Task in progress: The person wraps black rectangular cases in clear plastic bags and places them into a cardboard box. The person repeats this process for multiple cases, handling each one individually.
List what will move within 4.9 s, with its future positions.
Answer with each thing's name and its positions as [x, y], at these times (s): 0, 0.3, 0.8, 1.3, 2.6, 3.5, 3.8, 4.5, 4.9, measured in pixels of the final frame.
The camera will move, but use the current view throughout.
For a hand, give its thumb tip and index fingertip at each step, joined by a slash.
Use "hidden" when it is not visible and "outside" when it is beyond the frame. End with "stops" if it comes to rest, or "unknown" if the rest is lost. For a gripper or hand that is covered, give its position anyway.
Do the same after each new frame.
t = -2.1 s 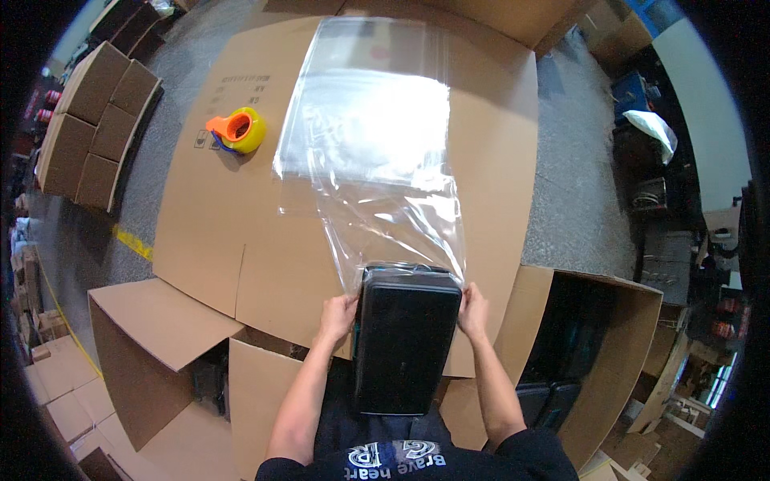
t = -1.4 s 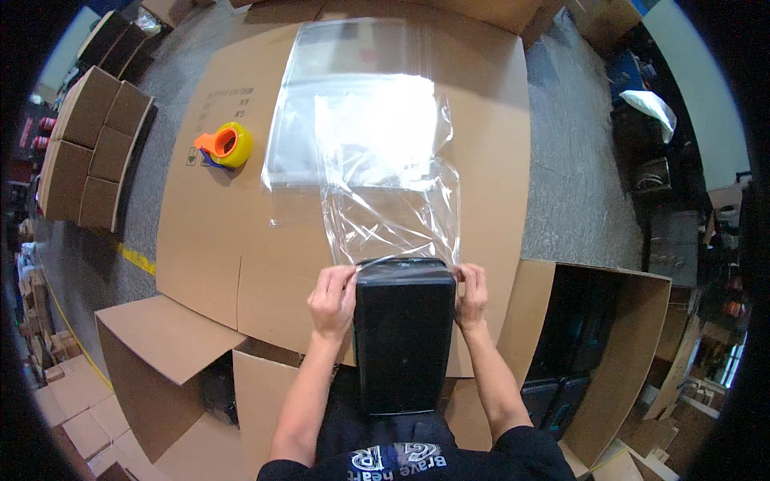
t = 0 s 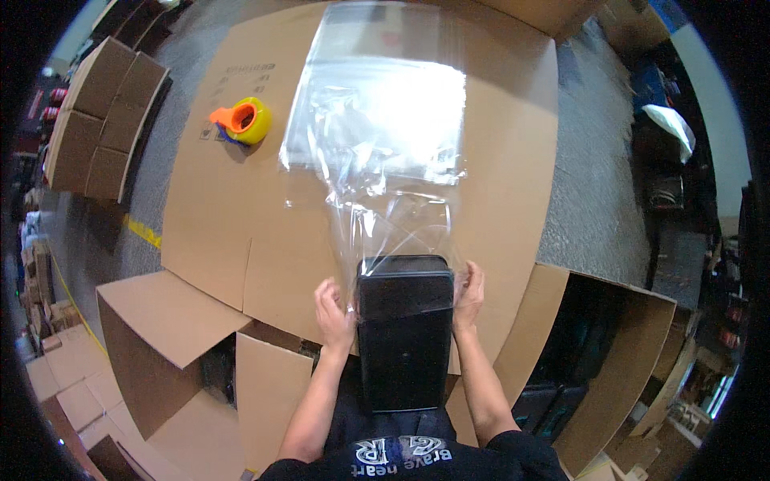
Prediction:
black plastic case with teal handle: [404, 334] [408, 332] [408, 332] [407, 321] [400, 265] [400, 265] [400, 265] [406, 268] [406, 260]
clear plastic bag: [395, 216] [414, 222] [406, 248] [414, 299] [409, 274] [401, 288] [409, 258] [408, 271] [409, 266]
left hand: [349, 292]/[344, 290] [355, 299]/[360, 292] [359, 337]/[360, 327] [374, 387]/[356, 359] [349, 358]/[346, 357] [315, 357]/[334, 360] [357, 356]/[379, 347] [330, 338]/[335, 339] [315, 327]/[325, 331]
right hand: [458, 277]/[461, 271] [458, 305]/[457, 308] [460, 324]/[457, 323] [455, 390]/[462, 364] [348, 371]/[347, 366] [477, 389]/[470, 377] [443, 368]/[424, 357] [478, 343]/[469, 341] [489, 336]/[476, 331]

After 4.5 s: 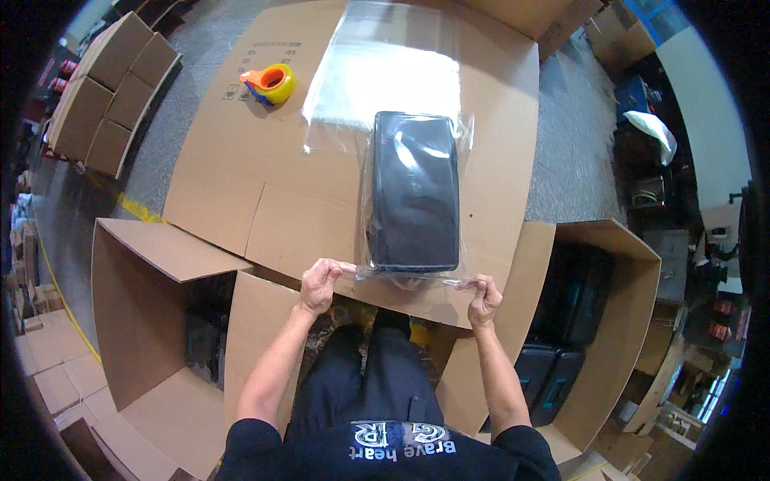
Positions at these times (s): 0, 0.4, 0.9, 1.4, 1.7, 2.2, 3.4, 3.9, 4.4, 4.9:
black plastic case with teal handle: [415, 192] [415, 188] [431, 207] [427, 223] [428, 231] [416, 224] [398, 267] [207, 311] [239, 295] hidden
clear plastic bag: [415, 202] [416, 199] [429, 213] [425, 224] [427, 233] [416, 228] [399, 266] [208, 310] [239, 295] hidden
left hand: [339, 266]/[343, 271] [324, 257]/[333, 263] [283, 247]/[298, 236] [291, 245]/[307, 237] [323, 240]/[334, 249] [331, 273]/[340, 288] [352, 349]/[326, 306] [233, 382]/[240, 389] [250, 388]/[251, 390] [283, 342]/[277, 333]
right hand: [480, 279]/[471, 280] [490, 273]/[476, 272] [572, 274]/[555, 256] [559, 274]/[534, 263] [548, 280]/[528, 268] [501, 277]/[486, 281] [434, 261]/[413, 246] [221, 316]/[188, 319] [256, 337]/[250, 329] [556, 331]/[570, 325]

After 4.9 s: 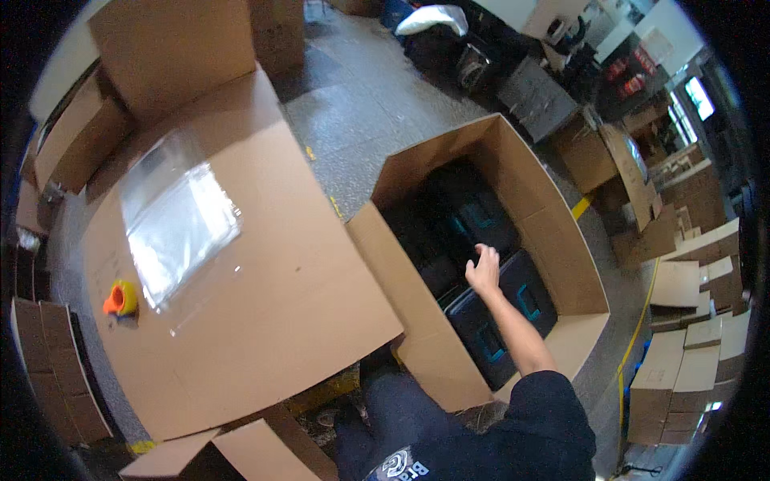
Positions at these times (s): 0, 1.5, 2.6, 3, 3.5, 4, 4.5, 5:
black plastic case with teal handle: [469, 207] [288, 370] [300, 340] [259, 346] [259, 346] [292, 342] [279, 334] [272, 332]
clear plastic bag: hidden [175, 233] [194, 264] [188, 258] [206, 275] [226, 279] [237, 275] [238, 280]
left hand: [297, 453]/[288, 451] [274, 429]/[256, 406] [269, 377]/[263, 372] [211, 314]/[206, 311] [221, 351]/[218, 350] [252, 352]/[254, 352] [256, 354]/[252, 350] [249, 359]/[232, 350]
right hand: [469, 261]/[476, 244] [214, 285]/[206, 275] [224, 281]/[230, 277] [234, 288]/[227, 285] [278, 284]/[271, 273] [304, 286]/[302, 286] [318, 294]/[313, 285] [323, 293]/[304, 274]

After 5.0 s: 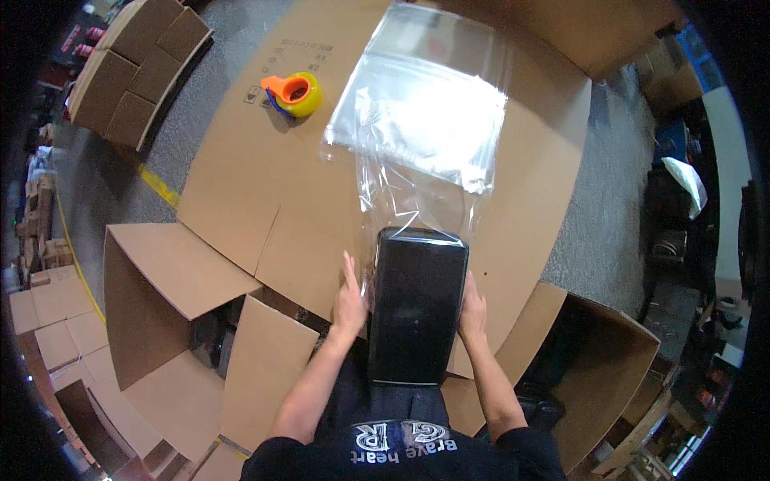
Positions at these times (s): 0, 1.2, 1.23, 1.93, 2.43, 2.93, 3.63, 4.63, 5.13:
black plastic case with teal handle: [417, 308] [426, 272] [428, 268] [420, 284] [420, 284] [420, 284] [422, 284] [429, 267] [172, 341]
clear plastic bag: [421, 216] [426, 268] [428, 266] [425, 294] [420, 292] [416, 284] [421, 287] [423, 272] [164, 352]
left hand: [358, 282]/[352, 259] [358, 351]/[362, 344] [356, 348]/[358, 341] [338, 357]/[334, 357] [325, 355]/[323, 357] [343, 361]/[372, 377] [335, 329]/[340, 328] [401, 317]/[375, 270] [239, 377]/[244, 378]
right hand: [462, 301]/[469, 275] [442, 365]/[444, 354] [446, 365]/[448, 356] [335, 367]/[340, 364] outside [422, 378]/[390, 377] [473, 365]/[462, 362] [437, 279]/[422, 268] [191, 352]/[155, 326]

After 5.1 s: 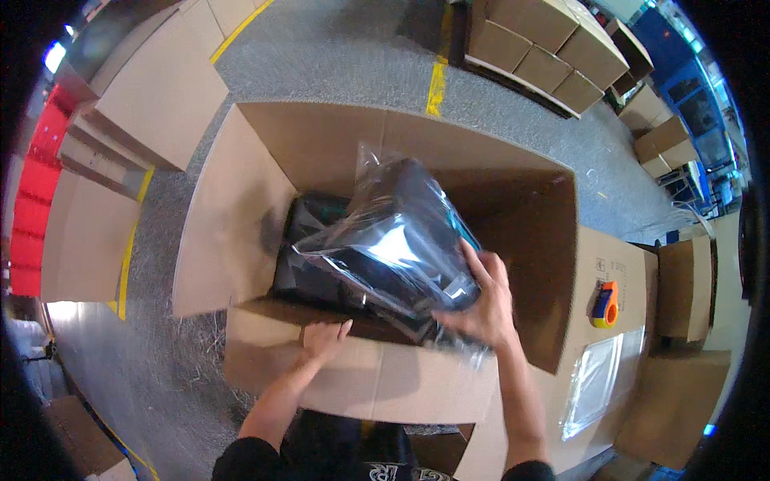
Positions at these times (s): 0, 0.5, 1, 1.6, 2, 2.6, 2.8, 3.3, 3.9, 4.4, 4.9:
black plastic case with teal handle: [403, 247] [431, 247] hidden hidden hidden hidden hidden hidden hidden hidden hidden
clear plastic bag: [397, 247] [430, 246] hidden hidden hidden hidden hidden hidden hidden hidden hidden
black plastic case with teal handle: outside outside outside outside outside outside [499, 434] [450, 425] [503, 465] [507, 455] [521, 459]
clear plastic bag: hidden hidden hidden hidden hidden hidden [596, 383] [557, 403] [556, 412] [573, 417] [572, 417]
left hand: [354, 333]/[345, 333] [344, 327]/[336, 337] [366, 324]/[352, 319] [442, 389]/[437, 383] outside outside/[537, 466] [503, 429]/[498, 396] [454, 426]/[435, 402] [524, 439]/[514, 426] [526, 423]/[521, 413] [547, 416]/[550, 416]
right hand: [450, 324]/[470, 256] [430, 265]/[422, 244] [418, 423]/[416, 415] outside outside [538, 454]/[531, 449] [558, 395]/[568, 386] [523, 432]/[537, 422] [544, 431]/[542, 430] [560, 432]/[559, 436] [551, 452]/[555, 453]

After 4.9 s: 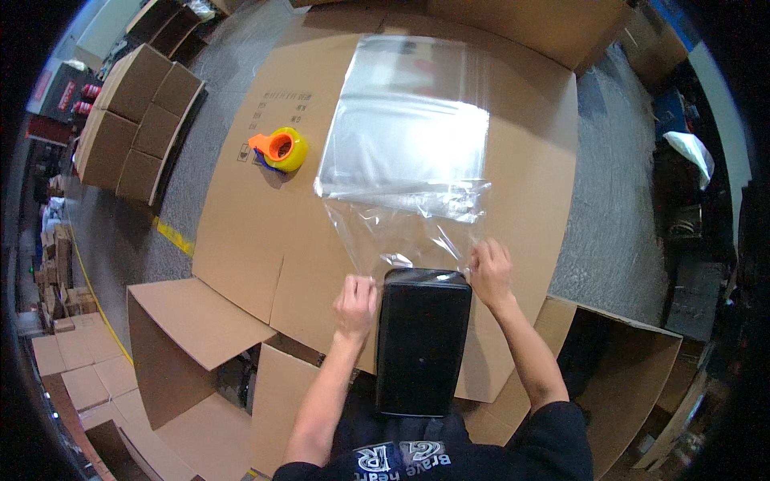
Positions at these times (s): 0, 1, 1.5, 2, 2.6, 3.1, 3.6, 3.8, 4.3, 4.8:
black plastic case with teal handle: [422, 343] [424, 346] [425, 342] [421, 350] [424, 344] [429, 346] [426, 344] [429, 349] [440, 344] [381, 340]
clear plastic bag: [409, 228] [428, 243] [423, 234] [418, 254] [421, 257] [420, 267] [409, 270] [413, 285] [431, 312] [373, 320]
left hand: [372, 288]/[370, 287] [380, 300]/[379, 300] [383, 274]/[380, 272] [372, 309]/[368, 306] [369, 306]/[366, 308] [376, 343]/[374, 330] [372, 328]/[363, 312] [377, 348]/[371, 328] [382, 397]/[386, 380] [375, 403]/[374, 398]
right hand: [476, 261]/[476, 260] [472, 310]/[472, 309] [476, 277]/[480, 271] [476, 302]/[481, 299] [476, 306]/[475, 300] [473, 337]/[468, 320] [473, 326]/[475, 301] [473, 332]/[478, 307] [475, 398]/[468, 379] [461, 375]/[470, 349]

